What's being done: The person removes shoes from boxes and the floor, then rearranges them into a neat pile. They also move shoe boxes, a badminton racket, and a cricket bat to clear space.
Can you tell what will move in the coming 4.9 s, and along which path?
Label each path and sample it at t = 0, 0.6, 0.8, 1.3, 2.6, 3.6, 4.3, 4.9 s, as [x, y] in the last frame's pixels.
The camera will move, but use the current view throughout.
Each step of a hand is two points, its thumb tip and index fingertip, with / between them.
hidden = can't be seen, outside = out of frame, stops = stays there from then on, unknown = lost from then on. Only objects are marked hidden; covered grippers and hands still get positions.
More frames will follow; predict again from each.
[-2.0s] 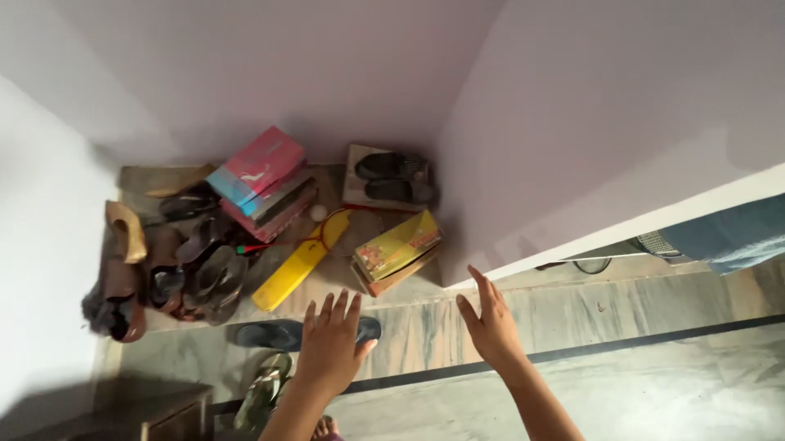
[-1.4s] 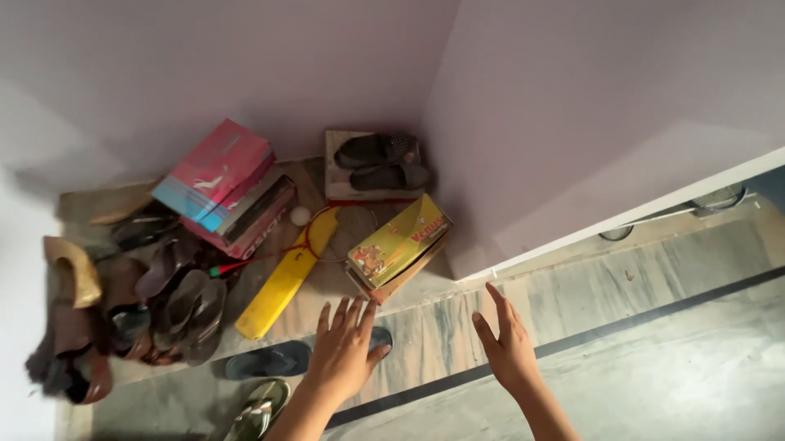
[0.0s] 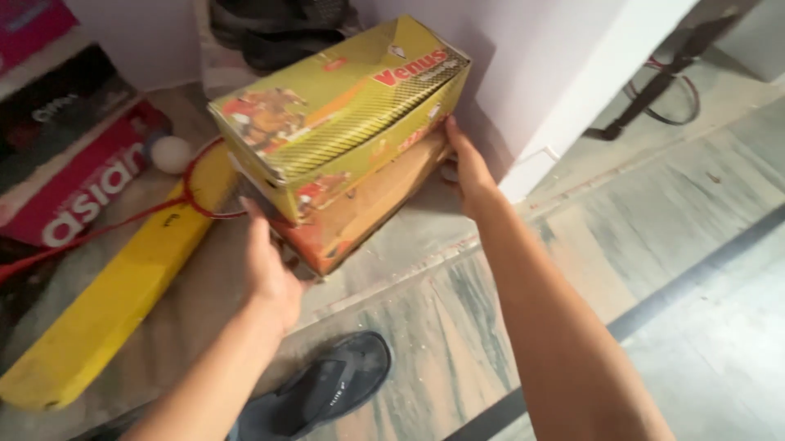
stack of yellow and brown shoe boxes: [347, 145] [370, 186] [412, 216] [636, 314] [751, 321] [709, 336] stops
black flip-flop: outside outside outside outside outside outside outside [344, 358]
black flip-flop: [313, 390] [313, 390] [313, 390] [313, 390] [313, 390] [313, 390] [254, 400] [404, 409]
left hand: [246, 205]/[293, 206] [248, 197]/[311, 205] [287, 225]/[340, 230] [500, 265]/[501, 264] [625, 291]/[583, 270] [202, 417]/[214, 369] outside/[117, 434] [345, 377]/[353, 353]
right hand: [454, 121]/[443, 131] [506, 162]/[457, 176] [545, 206]/[493, 218] [745, 339]/[661, 323] outside [345, 397]/[339, 358] [262, 404]/[260, 361] [443, 408]/[436, 377]

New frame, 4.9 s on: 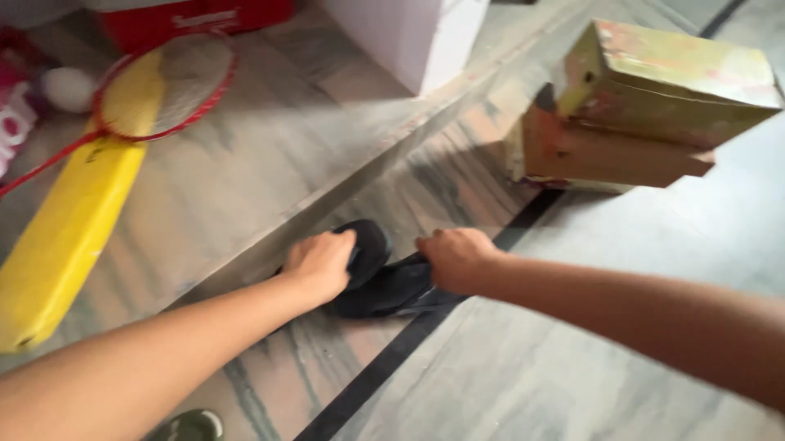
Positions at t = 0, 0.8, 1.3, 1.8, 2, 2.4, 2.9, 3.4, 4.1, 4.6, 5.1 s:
black flip-flop: [337, 263] [490, 211] [481, 208] [481, 208] [481, 208] [481, 208] [481, 208] [481, 208] [460, 215] stops
black flip-flop: [405, 288] [534, 262] [529, 255] stops
olive green flip-flop: [190, 429] [190, 429] [190, 429] [190, 429] outside outside [361, 336] [473, 318] [472, 301] stops
olive green flip-flop: outside outside outside outside outside outside [481, 317] [541, 307] stops
left hand: [343, 271]/[344, 249] [514, 228]/[529, 205] [336, 280]/[348, 246] outside/[156, 421] outside/[152, 429] outside/[168, 411] [354, 276]/[340, 247] [488, 254]/[480, 239] [445, 210]/[445, 205] [282, 145]/[286, 118] [186, 106]/[173, 74]
right hand: [439, 269]/[426, 249] [580, 243]/[570, 230] [440, 261]/[423, 239] outside/[210, 417] outside outside/[238, 419] [519, 264]/[515, 243] [592, 253]/[584, 247] [490, 211]/[488, 195] [446, 182]/[440, 153] [237, 105]/[244, 85]

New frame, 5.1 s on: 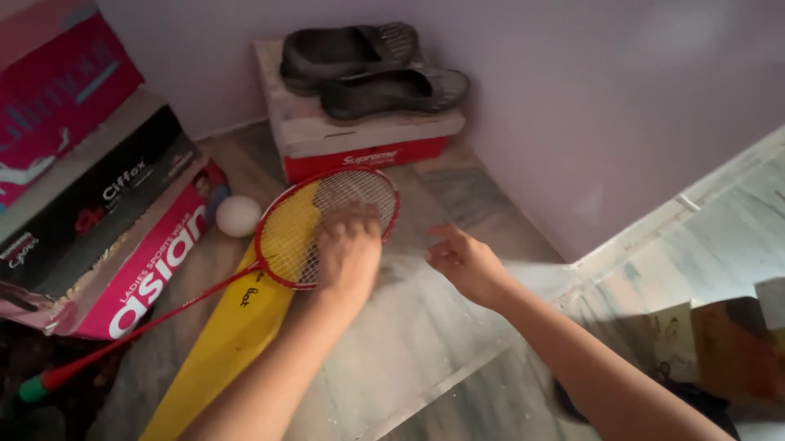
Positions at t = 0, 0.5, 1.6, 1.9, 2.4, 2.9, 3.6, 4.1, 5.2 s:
red badminton racket: [264, 262] [316, 269] outside outside outside outside stops
yellow plastic cricket bat: [239, 325] [239, 325] [239, 325] [239, 325] [239, 325] [239, 325] [239, 325] [210, 338] [468, 385]
left hand: [366, 234]/[363, 203] [417, 293]/[430, 229] outside outside outside [598, 374]/[646, 359] [332, 335]/[358, 286] [275, 306]/[225, 247] [459, 309]/[392, 298]
right hand: [430, 256]/[432, 230] [461, 209]/[454, 202] outside outside outside outside [578, 384]/[566, 335] [487, 378]/[464, 331] [457, 397]/[458, 346]

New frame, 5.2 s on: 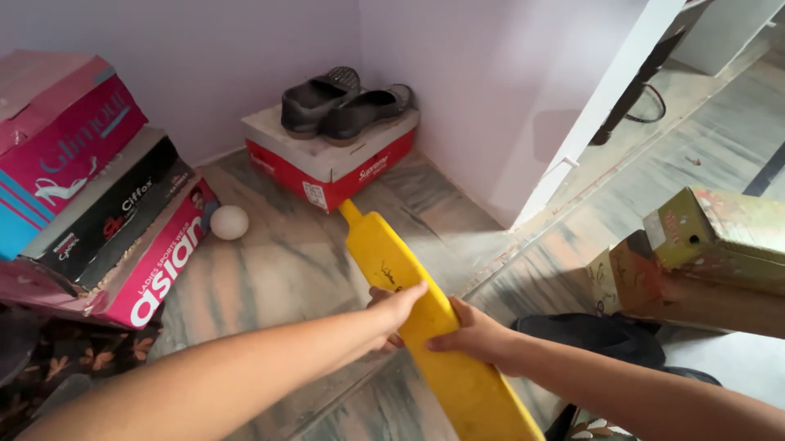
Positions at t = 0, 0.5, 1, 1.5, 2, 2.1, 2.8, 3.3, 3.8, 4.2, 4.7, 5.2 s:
yellow plastic cricket bat: [432, 331] [474, 324] [580, 337] [675, 310] outside outside outside outside outside outside stops
left hand: [426, 283]/[374, 290] [359, 208]/[318, 196] [359, 221]/[329, 216] [487, 230]/[450, 177] [616, 196]/[573, 135] [628, 216]/[594, 158] [627, 301]/[641, 247] [597, 311]/[611, 266] [572, 293]/[593, 250] [493, 261]/[508, 218] [308, 271]/[310, 238] [260, 241]/[224, 189]
right hand: [425, 343]/[427, 311] [476, 341]/[470, 306] [612, 379]/[590, 317] [749, 391]/[717, 324] outside outside outside outside outside outside [506, 258]/[494, 225] [482, 290]/[462, 257]

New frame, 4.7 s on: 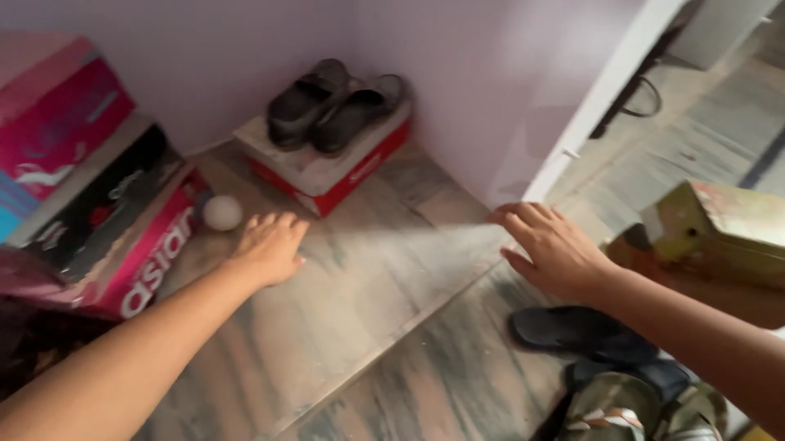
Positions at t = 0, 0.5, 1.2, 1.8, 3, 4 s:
white ball: [222, 212] [236, 217] [543, 309] outside hidden hidden
left hand: [306, 263]/[307, 230] [259, 233]/[222, 180] [525, 336]/[531, 279] [518, 354]/[537, 314] [340, 204]/[350, 183] [309, 160]/[301, 128]
right hand: [505, 251]/[493, 217] [480, 283]/[461, 250] [524, 302]/[510, 268] outside [558, 281]/[535, 260] [553, 267]/[538, 245]

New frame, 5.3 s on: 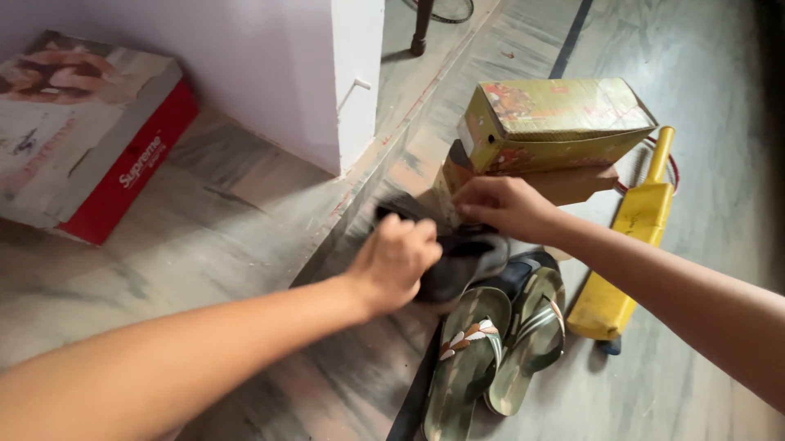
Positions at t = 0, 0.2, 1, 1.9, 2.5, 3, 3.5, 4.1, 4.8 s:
pair of black studded flat shoes: [442, 251] [414, 271] stops
red and white Supreme shoe box: [88, 132] [88, 132] [32, 128] [56, 194] [121, 231] [150, 266] [190, 257] stops
pair of brown sandals: hidden hidden hidden [7, 179] [7, 179] [7, 179] [192, 259] [200, 252] [413, 124]
left hand: [413, 264]/[426, 262] [379, 311]/[384, 312] [112, 205]/[116, 168] outside outside [12, 215]/[0, 184] [196, 216]/[144, 167] [221, 178]/[208, 152] [291, 162]/[285, 125]
right hand: [465, 211]/[459, 201] [453, 246]/[443, 235] [310, 230]/[292, 210] [208, 220]/[187, 199] [204, 316]/[178, 287] [205, 327]/[201, 319] [231, 243]/[207, 178] [226, 212]/[226, 143] [434, 27]/[434, 1]

